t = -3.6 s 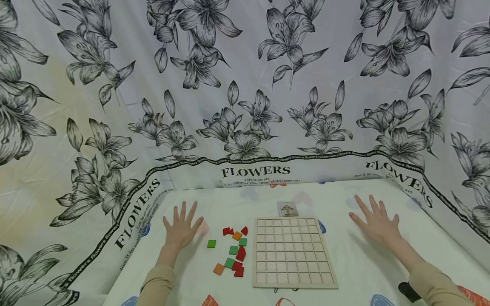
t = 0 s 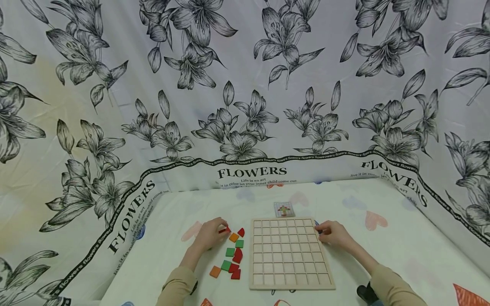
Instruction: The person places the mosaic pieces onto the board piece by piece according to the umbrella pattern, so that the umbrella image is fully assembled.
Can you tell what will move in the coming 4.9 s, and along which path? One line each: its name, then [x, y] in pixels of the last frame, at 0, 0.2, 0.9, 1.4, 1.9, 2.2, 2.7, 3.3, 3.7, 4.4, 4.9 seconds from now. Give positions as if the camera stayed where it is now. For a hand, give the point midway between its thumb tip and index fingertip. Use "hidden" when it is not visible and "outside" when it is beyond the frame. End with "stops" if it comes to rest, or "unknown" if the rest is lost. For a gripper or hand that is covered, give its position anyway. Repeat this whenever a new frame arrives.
red triangle tile: [228, 229] [229, 228] [239, 224] [257, 223] [274, 225] [279, 228] [284, 230] stops
left hand: [223, 232] [224, 231] [236, 228] [253, 225] [269, 228] [275, 230] [280, 232] [279, 232] [279, 232] [271, 226] [245, 217]

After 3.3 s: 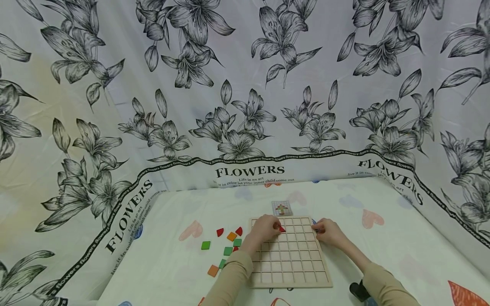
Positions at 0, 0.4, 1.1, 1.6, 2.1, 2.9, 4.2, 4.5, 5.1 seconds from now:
red quarter-circle tile: [220, 232] [220, 232] [220, 232] [220, 232] [220, 232] [219, 234] [220, 235] [221, 231] [242, 221]
left hand: [277, 231] [276, 231] [269, 225] [243, 216] [219, 222] [211, 234] [215, 238] [217, 234] [238, 225]

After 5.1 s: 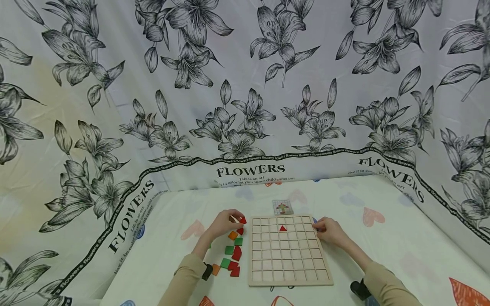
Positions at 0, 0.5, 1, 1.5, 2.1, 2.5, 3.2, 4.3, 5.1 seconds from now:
red quarter-circle tile: [243, 220] [263, 224] [273, 231] [275, 234] stops
left hand: [239, 224] [260, 227] [270, 234] [272, 237] [272, 238] [272, 238] [244, 222] [201, 242] [200, 248]

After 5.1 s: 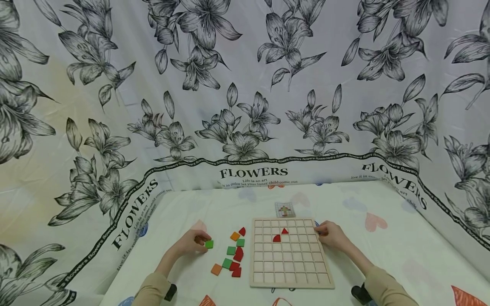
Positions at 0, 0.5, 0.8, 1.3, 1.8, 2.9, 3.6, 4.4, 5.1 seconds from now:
light green square tile: [209, 244] [210, 242] [213, 234] [225, 226] [243, 221] [279, 228] [284, 237] stops
left hand: [202, 248] [204, 245] [208, 237] [219, 228] [238, 224] [274, 231] [280, 240] stops

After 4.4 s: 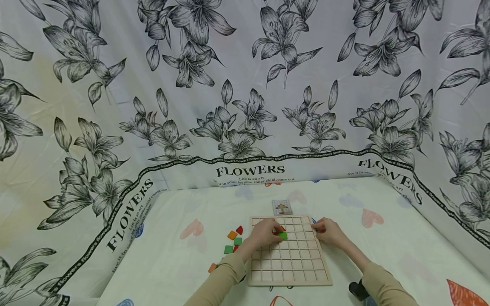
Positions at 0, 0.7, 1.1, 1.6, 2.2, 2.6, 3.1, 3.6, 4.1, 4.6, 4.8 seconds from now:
red quarter-circle tile: [240, 229] [240, 229] [240, 229] [240, 229] [240, 229] [240, 229] [240, 229] [240, 227] [250, 222] [272, 221] [281, 224]
left hand: [279, 239] [278, 237] [264, 228] [238, 218] [235, 229] [235, 230] [235, 230] [234, 230] [245, 224] [267, 224] [277, 226]

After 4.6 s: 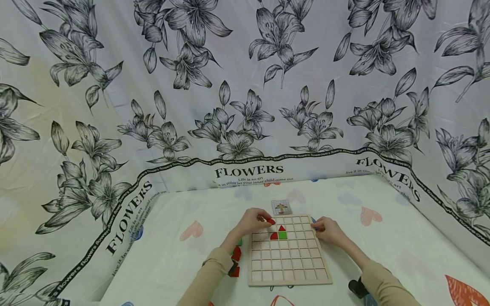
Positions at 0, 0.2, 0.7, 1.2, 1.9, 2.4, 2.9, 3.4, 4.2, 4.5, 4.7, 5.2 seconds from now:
red quarter-circle tile: [271, 221] [280, 223] [290, 233] stops
left hand: [267, 224] [276, 226] [286, 234] [287, 237] [287, 238] [276, 229] [247, 218] [225, 231] [225, 238] [225, 239] [225, 239] [224, 232]

